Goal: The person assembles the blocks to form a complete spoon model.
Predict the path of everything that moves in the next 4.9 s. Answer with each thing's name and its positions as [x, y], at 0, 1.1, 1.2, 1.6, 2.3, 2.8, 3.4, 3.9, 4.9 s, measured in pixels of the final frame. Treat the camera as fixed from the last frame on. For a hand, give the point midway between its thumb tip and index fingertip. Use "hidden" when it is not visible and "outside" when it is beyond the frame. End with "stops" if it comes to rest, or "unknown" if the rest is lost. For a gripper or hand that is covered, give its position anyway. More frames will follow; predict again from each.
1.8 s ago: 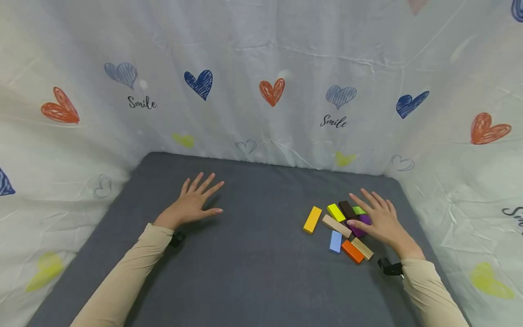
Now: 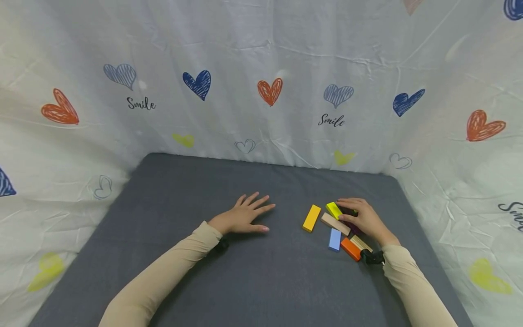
golden yellow block: [311, 218] [311, 218] [311, 218] [311, 218] [312, 219] [309, 220] [276, 225] [247, 219] [240, 224]

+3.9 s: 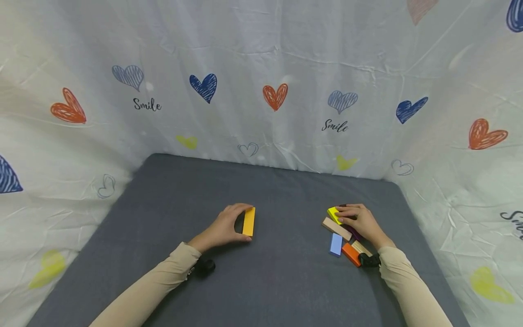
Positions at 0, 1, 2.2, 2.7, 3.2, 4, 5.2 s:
bright lemon yellow block: [335, 215] [335, 215] [335, 215] [335, 215] [336, 214] [335, 215] [307, 205]
left hand: [251, 224] [244, 227] [242, 244] stops
right hand: [336, 218] [336, 218] [336, 218] [338, 215] [341, 219] [339, 219] [310, 208]

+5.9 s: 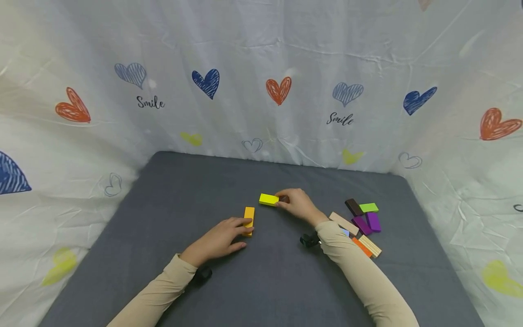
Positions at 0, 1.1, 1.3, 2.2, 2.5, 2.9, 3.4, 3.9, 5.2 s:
bright lemon yellow block: [269, 200] [252, 202] stops
right hand: [273, 201] [255, 202] [255, 203] [255, 204] [255, 204] [255, 203] [266, 204] [310, 207] [354, 231]

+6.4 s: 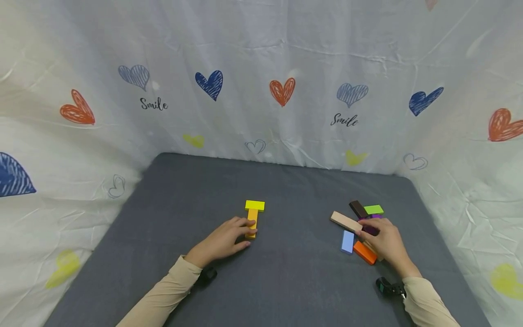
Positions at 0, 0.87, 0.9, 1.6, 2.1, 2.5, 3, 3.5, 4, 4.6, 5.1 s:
long pale wooden block: [346, 223] [298, 200] [295, 199] [260, 193] [257, 195] stops
right hand: [356, 229] [306, 203] [303, 202] [268, 194] [265, 196] stops

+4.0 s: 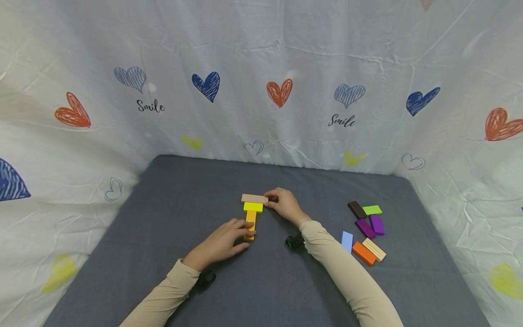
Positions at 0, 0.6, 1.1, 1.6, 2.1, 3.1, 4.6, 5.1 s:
right hand: [262, 200] [262, 200] [262, 200] [269, 204] [301, 209] [383, 249] [381, 254] [378, 248]

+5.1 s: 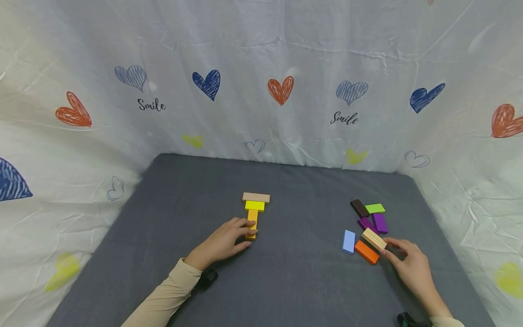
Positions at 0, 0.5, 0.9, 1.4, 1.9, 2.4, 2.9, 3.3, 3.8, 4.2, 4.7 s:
short striped wooden block: [374, 240] [360, 229] [344, 221] [324, 209] [306, 200] [285, 189] [275, 185] [273, 186] stops
right hand: [381, 247] [366, 234] [349, 226] [328, 213] [309, 203] [288, 192] [275, 186] [272, 185] [267, 184] stops

